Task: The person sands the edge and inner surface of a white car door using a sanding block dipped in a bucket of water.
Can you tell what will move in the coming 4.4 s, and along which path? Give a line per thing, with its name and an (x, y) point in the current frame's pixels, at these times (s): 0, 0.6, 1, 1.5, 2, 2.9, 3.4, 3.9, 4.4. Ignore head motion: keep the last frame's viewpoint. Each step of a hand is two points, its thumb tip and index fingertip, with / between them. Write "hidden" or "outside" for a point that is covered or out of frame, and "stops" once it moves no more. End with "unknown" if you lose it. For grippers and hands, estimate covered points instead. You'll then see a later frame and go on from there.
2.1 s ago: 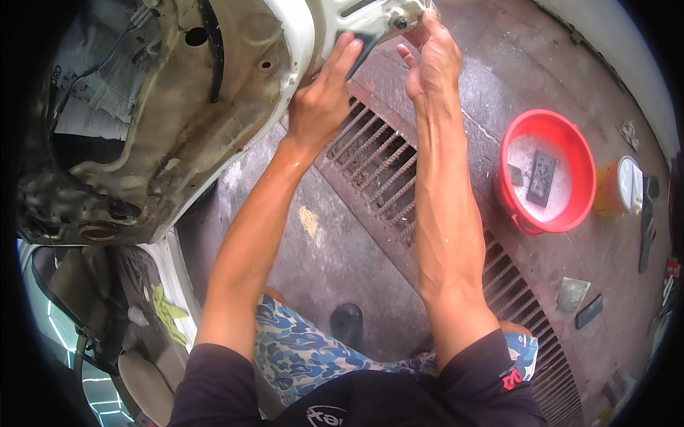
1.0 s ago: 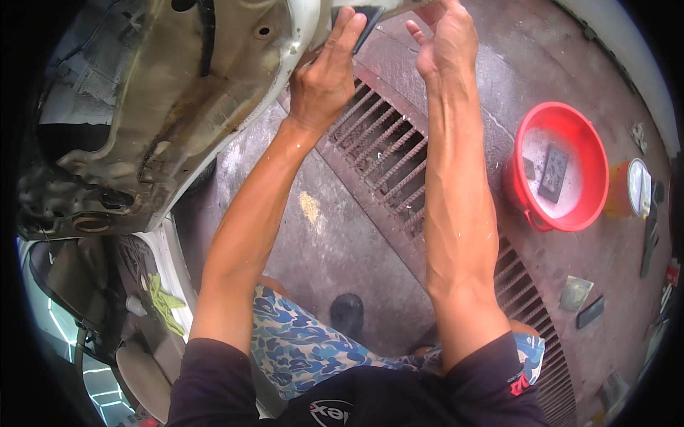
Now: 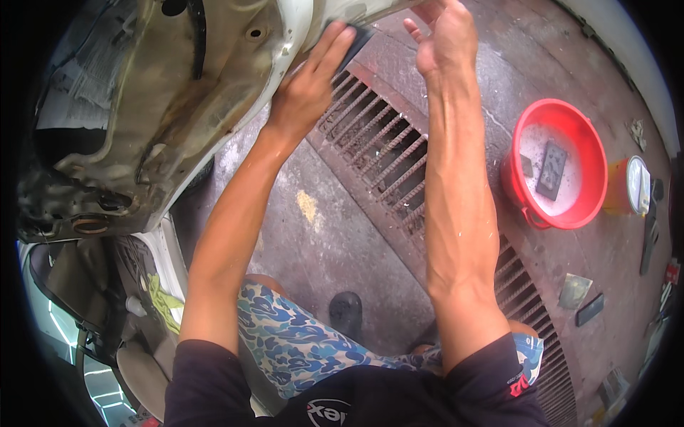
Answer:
black sandpaper-wrapped sanding block: (349, 45) (336, 50) (347, 25) (406, 54) (368, 54) (467, 78) (559, 166) (537, 44) outside
left hand: (327, 60)/(357, 25) (318, 63)/(345, 24) (325, 50)/(349, 16) (383, 76)/(402, 46) (303, 71)/(318, 55) (299, 74)/(306, 63) (389, 123)/(394, 108) (432, 67)/(439, 29) (408, 38)/outside
right hand: outside outside outside (406, 34)/(391, 33) (385, 34)/(379, 46) (473, 69)/(470, 74) (556, 163)/(554, 165) (531, 63)/(534, 68) outside

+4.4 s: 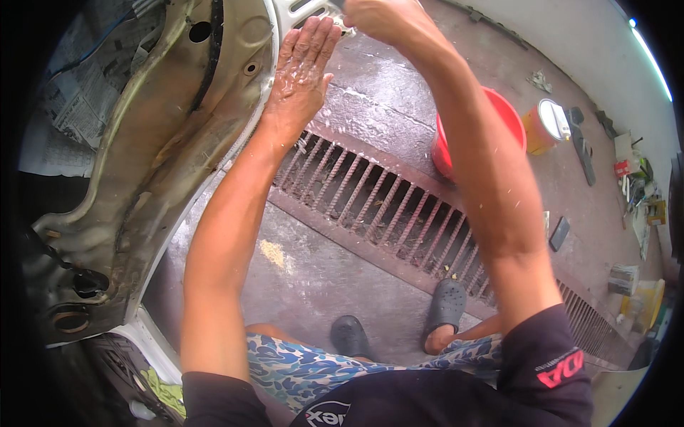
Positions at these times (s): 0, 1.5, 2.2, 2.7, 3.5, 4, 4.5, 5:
black sandpaper-wrapped sanding block: (339, 4) (293, 74) (300, 57) (311, 54) (303, 67) (306, 55) (288, 88) (292, 83)
left hand: (331, 73)/(335, 31) (297, 254)/(289, 233) unknown
right hand: (341, 4)/(344, 3) (297, 49)/(295, 62) (293, 48)/(284, 65) (305, 44)/(285, 60) (301, 47)/(286, 66) (296, 46)/(289, 65) (271, 75)/(275, 91) (389, 46)/(363, 70)

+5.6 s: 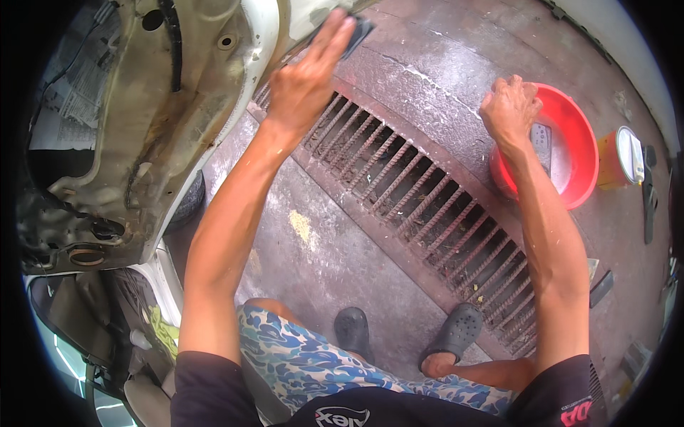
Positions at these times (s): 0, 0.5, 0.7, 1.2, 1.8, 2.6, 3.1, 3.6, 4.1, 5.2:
black sandpaper-wrapped sanding block: (348, 35) (325, 42) (324, 32) (366, 5) (308, 53) (304, 80) (357, 39) (371, 23) (358, 33) (538, 146)
left hand: (306, 62)/(348, 23) (301, 59)/(336, 16) (304, 53)/(333, 7) (360, 30)/outside (299, 72)/(309, 21) (282, 92)/(316, 58) (317, 63)/(355, 25) (346, 39)/(383, 3) (335, 43)/(376, 8) (455, 162)/(453, 152)
right hand: (493, 96)/(501, 89) (488, 95)/(497, 85) (486, 95)/(496, 86) (485, 98)/(495, 89) (489, 96)/(498, 89) (490, 94)/(500, 88) (488, 96)/(497, 87) (487, 97)/(497, 87) (484, 98)/(495, 87) (545, 137)/(545, 134)

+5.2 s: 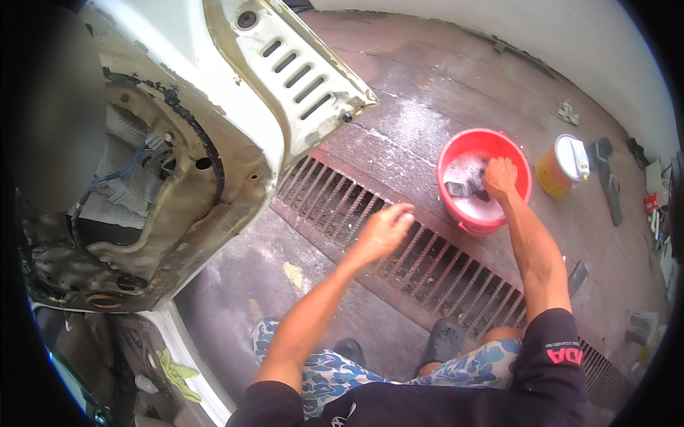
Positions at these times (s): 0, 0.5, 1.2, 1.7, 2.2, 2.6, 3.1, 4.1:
black sandpaper-wrapped sanding block: (484, 181) (399, 83) (345, 52) (357, 80) (359, 79) (352, 71) (345, 71) (481, 183)
left hand: (409, 214)/(409, 205) (286, 137)/(306, 128) (288, 137)/(297, 131) (291, 140)/(304, 135) (295, 137)/(308, 133) (293, 137)/(306, 132) (291, 137)/(303, 132) (357, 153)/(362, 157)
right hand: (489, 174)/(491, 170) (385, 82)/(396, 82) (333, 66)/(345, 62) (340, 89)/(350, 76) (338, 88)/(350, 73) (335, 82)/(348, 71) (326, 86)/(345, 67) (481, 187)/(481, 178)

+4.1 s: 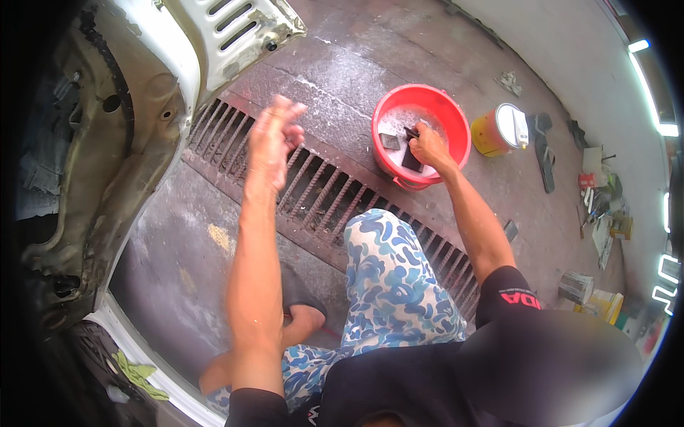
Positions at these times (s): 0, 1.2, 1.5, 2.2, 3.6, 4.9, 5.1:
black sandpaper-wrapped sanding block: (414, 135) (315, 67) (256, 34) (257, 20) (259, 21) (235, 38) (257, 27)
left hand: (281, 97)/(287, 103) (298, 84)/(313, 60) (234, 59)/(257, 26) (243, 51)/(251, 15) (244, 50)/(254, 18) (238, 50)/(252, 15) (245, 47)/(265, 13)
right hand: (413, 138)/(414, 130) (365, 35)/(324, 47) (292, 8)/(273, 23) (280, 10)/(269, 28) (282, 9)/(269, 25) (276, 15)/(266, 29) (278, 13)/(266, 27)

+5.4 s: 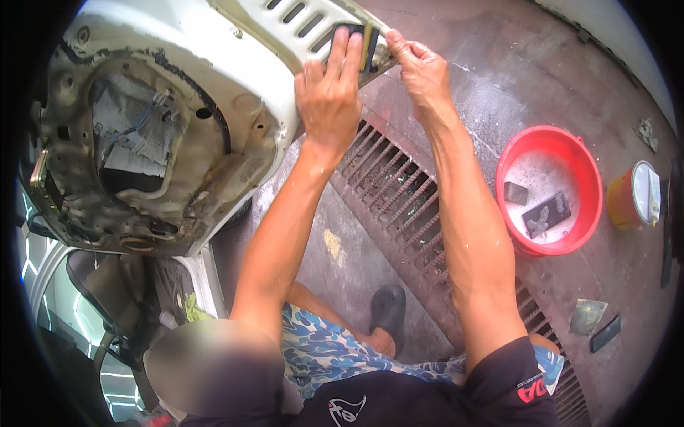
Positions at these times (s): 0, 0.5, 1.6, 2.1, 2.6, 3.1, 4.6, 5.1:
black sandpaper-wrapped sanding block: (358, 48) (375, 36) (389, 30) (382, 20) (375, 10) (329, 25) (370, 17) (346, 31)
left hand: (340, 68)/(357, 34) (356, 65)/(361, 26) (358, 80)/(382, 77) (350, 65)/(372, 59) (337, 65)/(361, 61) (326, 78)/(348, 72) (359, 71)/(372, 66) (348, 73)/(370, 66)
right hand: (388, 33)/(383, 49) (388, 30)/(384, 44) (373, 31)/(390, 22) (362, 22)/(374, 12) (358, 25)/(372, 13) (326, 46)/(339, 25) (374, 32)/(368, 19) (351, 37)/(345, 23)

